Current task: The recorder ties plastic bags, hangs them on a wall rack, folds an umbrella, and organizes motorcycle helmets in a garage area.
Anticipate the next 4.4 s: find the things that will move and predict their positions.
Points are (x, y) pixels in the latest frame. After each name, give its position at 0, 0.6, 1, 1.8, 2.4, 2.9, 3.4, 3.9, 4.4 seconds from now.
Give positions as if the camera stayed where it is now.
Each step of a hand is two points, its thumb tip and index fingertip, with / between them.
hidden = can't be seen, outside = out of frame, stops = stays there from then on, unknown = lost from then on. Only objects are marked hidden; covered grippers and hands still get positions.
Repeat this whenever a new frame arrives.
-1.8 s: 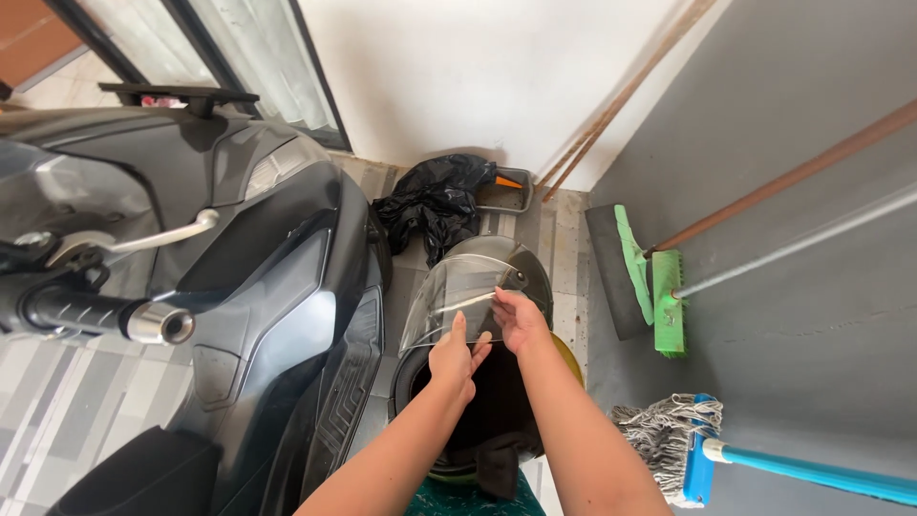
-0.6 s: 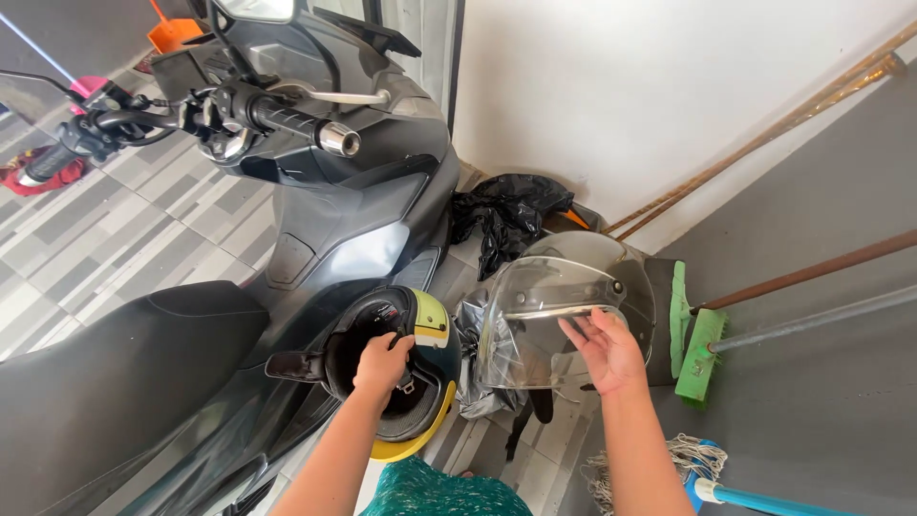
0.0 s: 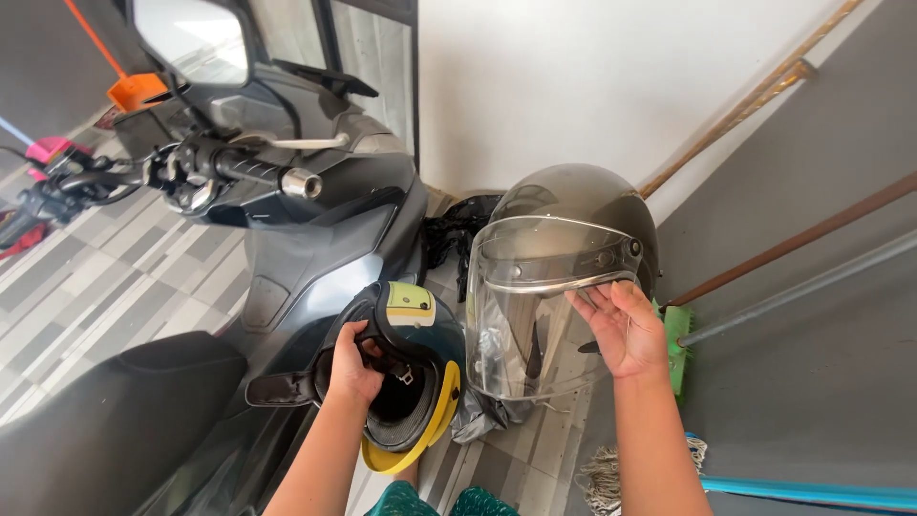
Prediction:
olive-bronze helmet with clear visor: (566, 258) (567, 104) outside (99, 24) (172, 80) (215, 98) (212, 97) (205, 93) (419, 145)
teal helmet with yellow peak: (394, 370) (402, 336) (413, 254) (431, 225) (436, 235) (487, 246) (493, 240) (494, 240) (500, 234)
left hand: (362, 322)/(368, 330) (382, 285)/(382, 274) (375, 213)/(373, 191) (368, 175)/(368, 162) (384, 198)/(388, 190) (444, 205)/(445, 203) (473, 206)/(468, 194) (472, 205)/(470, 194) (478, 197)/(474, 182)
right hand: (619, 291)/(619, 294) (671, 206)/(647, 239) (514, 31)/(479, 97) (311, 92)/(318, 115) (356, 152)/(353, 170) (392, 149)/(383, 167) (406, 143)/(383, 148) (408, 139)/(395, 143) (428, 138)/(413, 128)

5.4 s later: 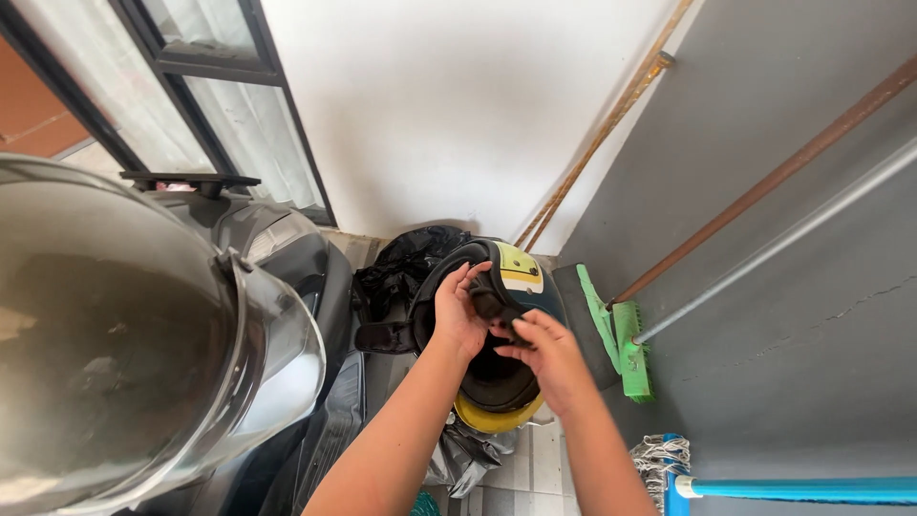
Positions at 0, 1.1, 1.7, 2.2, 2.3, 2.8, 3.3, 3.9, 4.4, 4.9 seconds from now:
teal helmet with yellow peak: (487, 330) (569, 304) (575, 281) (571, 303) (570, 293) (534, 277) (556, 259) (593, 261) (572, 209) (606, 134)
left hand: (464, 266)/(488, 263) (527, 382)/(553, 346) (595, 359)/(571, 333) (571, 255)/(541, 277) (567, 245)/(543, 269) (557, 233)/(519, 254) (572, 210)/(533, 235) (554, 183)/(552, 198) (495, 241)/(539, 253) (512, 176)/(560, 194)
right hand: (518, 323)/(514, 327) (646, 256)/(644, 257) (652, 203)/(647, 207) (657, 242)/(651, 222) (651, 269)/(649, 236) (603, 266)/(597, 256) (613, 242)/(610, 237) (625, 200)/(623, 196) (624, 144)/(626, 139) (690, 34)/(702, 21)

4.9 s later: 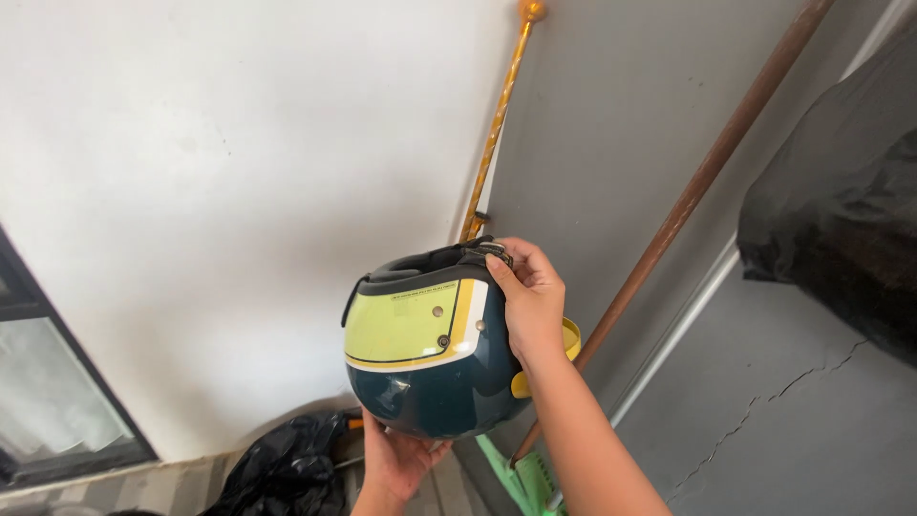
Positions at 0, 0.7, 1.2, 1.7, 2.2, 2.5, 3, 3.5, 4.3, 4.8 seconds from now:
teal helmet with yellow peak: (447, 344) (471, 229) (484, 131) outside outside outside outside outside hidden hidden
left hand: (362, 398)/(423, 396) (391, 281)/(444, 289) (432, 194)/(443, 207) (484, 5)/(444, 29) outside outside outside/(445, 7) (364, 241)/(353, 232) (306, 512)/(299, 488) outside
right hand: (491, 258)/(497, 244) (528, 133)/(531, 118) (555, 16)/outside outside outside outside outside (445, 211)/(441, 196) (407, 477)/(406, 466) outside

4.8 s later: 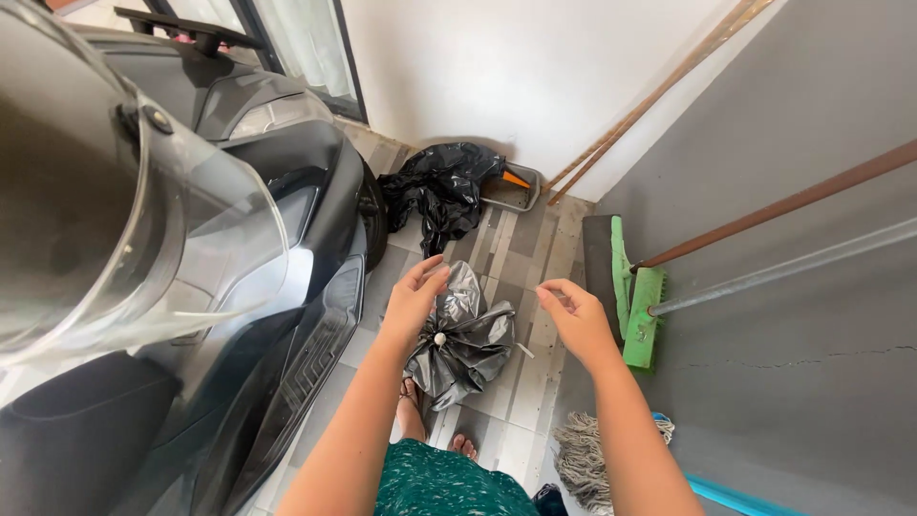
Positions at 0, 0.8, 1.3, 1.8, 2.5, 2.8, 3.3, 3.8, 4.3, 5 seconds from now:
olive-bronze helmet with clear visor: (86, 186) (86, 186) (86, 186) (86, 186) outside outside (4, 241) (460, 350) (442, 398) (467, 391)
left hand: (445, 272)/(441, 258) (354, 349)/(356, 321) (260, 377)/(265, 342) outside outside outside outside (231, 482)/(242, 342) (329, 351)/(357, 338) (504, 431)/(475, 352)
right hand: (540, 294)/(539, 291) (512, 328)/(512, 317) (429, 340)/(429, 326) (135, 156)/(165, 123) (73, 144)/(72, 95) (38, 200)/(34, 132) (292, 310)/(285, 225) (553, 413)/(532, 346) (566, 418)/(553, 368) (518, 355)/(525, 363)

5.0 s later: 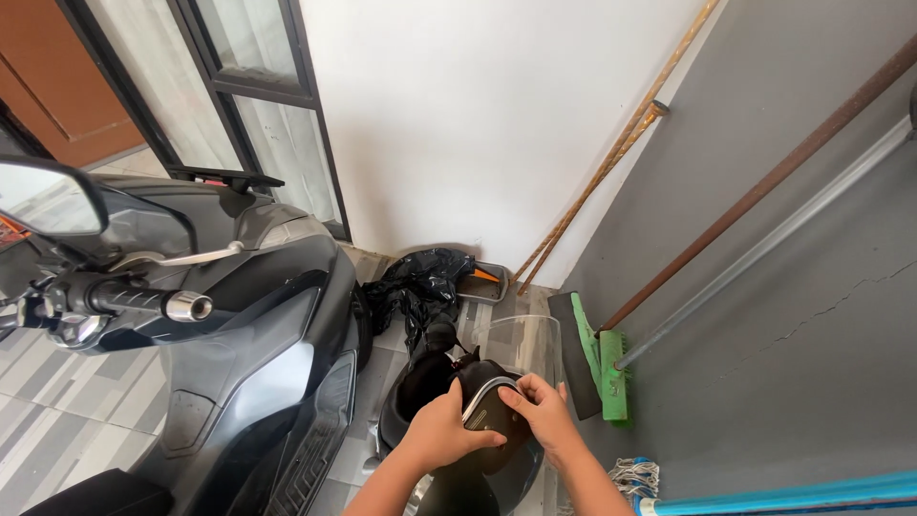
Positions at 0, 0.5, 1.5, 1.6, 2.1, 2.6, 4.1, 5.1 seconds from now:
olive-bronze helmet with clear visor: (466, 427) (491, 390) (448, 287) (440, 281) (424, 261) (411, 237) (475, 203) (605, 151)
left hand: (500, 445)/(468, 388) (528, 403)/(505, 345) (478, 293)/(463, 245) (472, 286)/(460, 240) (457, 243)/(448, 214) (438, 214)/(431, 201) (502, 174)/(494, 163) (594, 146)/(582, 139)
right hand: (504, 387)/(511, 398) (536, 330)/(528, 315) (484, 258)/(479, 242) (479, 251)/(478, 235) (461, 211)/(462, 211) (449, 197)/(447, 194) (516, 171)/(514, 162) outside

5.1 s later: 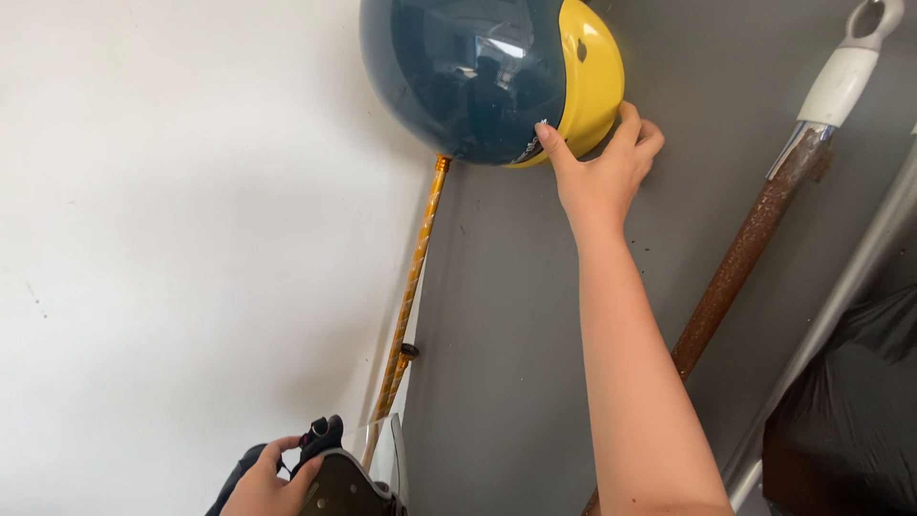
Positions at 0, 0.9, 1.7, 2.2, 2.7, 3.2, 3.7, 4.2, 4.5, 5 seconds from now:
olive-bronze helmet with clear visor: (337, 484) (427, 370) (434, 368) (426, 382) (441, 363) (466, 299) (578, 276) (672, 245) (745, 198) (724, 226)
teal helmet with yellow peak: (487, 69) (469, 251) (489, 244) (451, 278) (460, 271) (503, 182) (700, 36) outside outside outside
left hand: (317, 463)/(293, 446) (426, 332)/(420, 326) (434, 338)/(427, 332) (428, 347)/(420, 340) (447, 326)/(440, 321) (449, 253)/(444, 240) (559, 209)/(539, 201) (638, 186)/(615, 174) (706, 139)/(692, 150) (692, 154)/(660, 152)
right hand: (540, 134)/(624, 100) (487, 248)/(501, 241) (506, 230)/(511, 225) (462, 267)/(472, 261) (474, 269)/(483, 268) (526, 197)/(528, 157) outside outside outside outside

